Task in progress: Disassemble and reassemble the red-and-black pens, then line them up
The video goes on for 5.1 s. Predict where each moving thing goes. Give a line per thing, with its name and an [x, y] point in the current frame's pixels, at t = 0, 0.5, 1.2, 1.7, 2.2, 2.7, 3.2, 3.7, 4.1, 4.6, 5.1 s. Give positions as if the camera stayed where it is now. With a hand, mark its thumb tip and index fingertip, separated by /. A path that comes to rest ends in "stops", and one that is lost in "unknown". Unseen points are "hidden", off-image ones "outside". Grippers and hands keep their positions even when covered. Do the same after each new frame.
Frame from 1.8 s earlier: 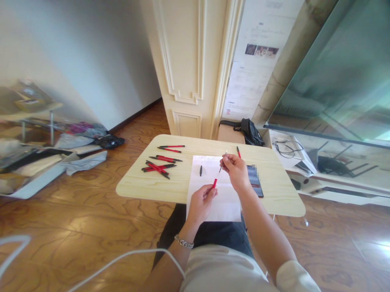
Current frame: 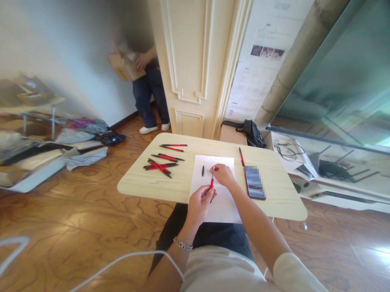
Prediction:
black pen grip section: [203, 170] [203, 170] [203, 170] [203, 170] [203, 170] [203, 170] [203, 170] [204, 170] [208, 169] [221, 159] [221, 159]
small pen spring: hidden [212, 171] [219, 166] [219, 167] [218, 169] [216, 173] hidden hidden hidden hidden hidden
right hand: [211, 170]/[212, 171] [211, 171]/[211, 171] [224, 162]/[221, 164] [222, 163]/[220, 165] [221, 165]/[219, 166] [217, 172]/[215, 173] [205, 168]/[207, 170] [206, 169]/[208, 169] [207, 167]/[208, 170] [223, 157]/[220, 158] [223, 157]/[221, 157]

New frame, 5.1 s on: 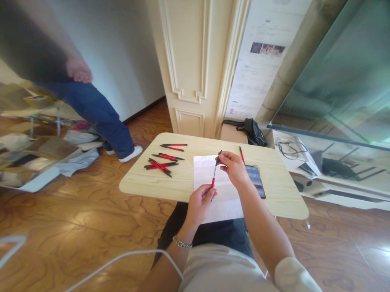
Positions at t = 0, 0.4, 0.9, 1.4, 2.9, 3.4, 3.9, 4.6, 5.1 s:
black pen grip section: [218, 158] [216, 160] [214, 167] [213, 171] [215, 172] stops
right hand: [221, 156]/[219, 156] [219, 158]/[217, 158] [216, 164]/[215, 163] [215, 168]/[213, 167] [217, 172]/[214, 171] [214, 174]/[212, 173] [218, 171]/[215, 172] [214, 174]/[216, 177] [220, 171]/[214, 172]

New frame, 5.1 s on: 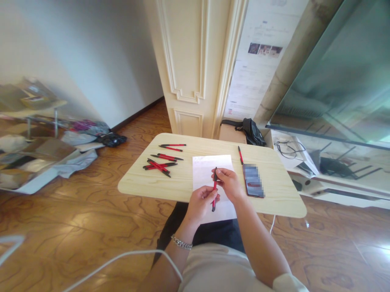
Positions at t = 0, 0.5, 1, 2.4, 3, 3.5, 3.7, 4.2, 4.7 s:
red-and-black pen: [215, 189] [213, 190] [215, 191] [210, 182] [237, 181] [238, 183] [239, 182] [243, 176] [227, 158]
black pen grip section: [215, 174] [215, 176] [217, 177] [195, 182] [228, 190] [230, 190] [231, 189] [235, 185] [219, 156]
left hand: [217, 191]/[218, 191] [217, 194]/[214, 195] [218, 193]/[217, 194] [215, 184]/[214, 180] [213, 191]/[213, 187] [212, 189]/[212, 186] [211, 185]/[212, 182] [212, 170]/[213, 164] [212, 174]/[212, 168]
right hand: [218, 171]/[213, 171] [214, 173]/[214, 177] [219, 171]/[214, 172] [225, 181]/[221, 182] [251, 166]/[243, 173] [250, 168]/[247, 173] [254, 167]/[248, 173] [254, 161]/[248, 165] [233, 151]/[228, 156]

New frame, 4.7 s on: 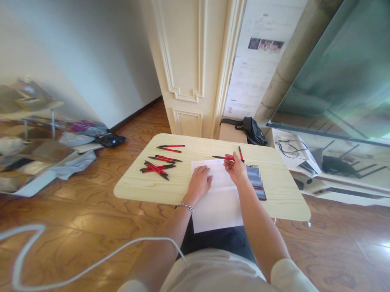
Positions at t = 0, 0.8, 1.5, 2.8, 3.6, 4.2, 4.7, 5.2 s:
red-and-black pen: [227, 159] [228, 162] [228, 162] [247, 169] [225, 182] [248, 155] [246, 155] [243, 156]
black pen grip section: [218, 157] [219, 164] [219, 165] [236, 177] [214, 173] [244, 145] [244, 148] [242, 149]
left hand: [211, 176]/[212, 170] [212, 176]/[212, 170] [212, 176]/[212, 170] [219, 192]/[220, 187] [223, 177]/[225, 179] [223, 184]/[222, 179] [212, 186]/[213, 181] [212, 184]/[212, 180]
right hand: [234, 152]/[228, 158] [221, 164]/[220, 166] [220, 165]/[219, 166] [261, 159]/[247, 169] [238, 189]/[232, 184] [248, 160]/[248, 158] [245, 157]/[248, 158] [244, 157]/[246, 158]

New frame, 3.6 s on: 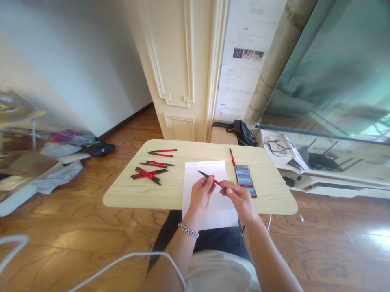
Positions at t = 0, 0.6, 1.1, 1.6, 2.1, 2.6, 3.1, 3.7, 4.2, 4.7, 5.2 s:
red-and-black pen: [215, 182] [237, 155] [237, 156] [234, 157] stops
black pen grip section: [204, 174] [233, 146] [234, 149] stops
red-and-black pen: [148, 176] [148, 176] [148, 176] [148, 176] [148, 176] [148, 176] [148, 176] [149, 177] [148, 176] [155, 183] [200, 185]
left hand: [213, 177]/[216, 180] [214, 185]/[214, 179] [204, 188]/[205, 183] [204, 186]/[205, 182] [204, 185]/[205, 181] [200, 184]/[201, 181] [145, 184]/[150, 180] [149, 178]/[149, 181] [149, 181]/[151, 181] [157, 183]/[159, 177] [201, 185]/[202, 185]
right hand: [227, 188]/[222, 184] [238, 160]/[238, 159] [236, 158]/[238, 159] [235, 157]/[237, 159] [235, 157]/[235, 158] [232, 155]/[231, 157] [219, 187]/[218, 185] [219, 187]/[218, 185] [218, 189]/[216, 185] [216, 193]/[215, 189] [216, 195]/[215, 190]

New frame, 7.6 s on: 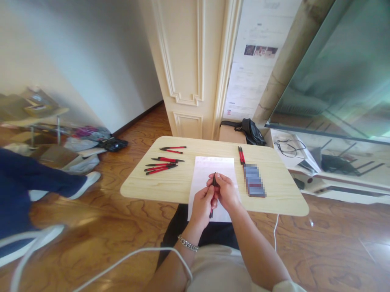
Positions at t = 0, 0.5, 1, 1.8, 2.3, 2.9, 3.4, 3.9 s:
red-and-black pen: [213, 196] [214, 196] [213, 196] [213, 196] [212, 195] [212, 198] [202, 202] [202, 202]
black pen grip section: [214, 180] [215, 180] [214, 181] [214, 178] [215, 179] [216, 171] [208, 173] [207, 175]
left hand: [214, 187]/[217, 196] [214, 188]/[219, 195] [215, 189]/[219, 192] [215, 188]/[218, 192] [215, 188]/[218, 193] [214, 191]/[216, 189] [205, 192]/[207, 191] [205, 191]/[208, 189]
right hand: [218, 174]/[211, 177] [218, 175]/[212, 177] [217, 176]/[214, 176] [216, 178]/[214, 177] [217, 177]/[213, 177] [218, 169]/[215, 168] [208, 173]/[209, 172] [211, 171]/[210, 176]

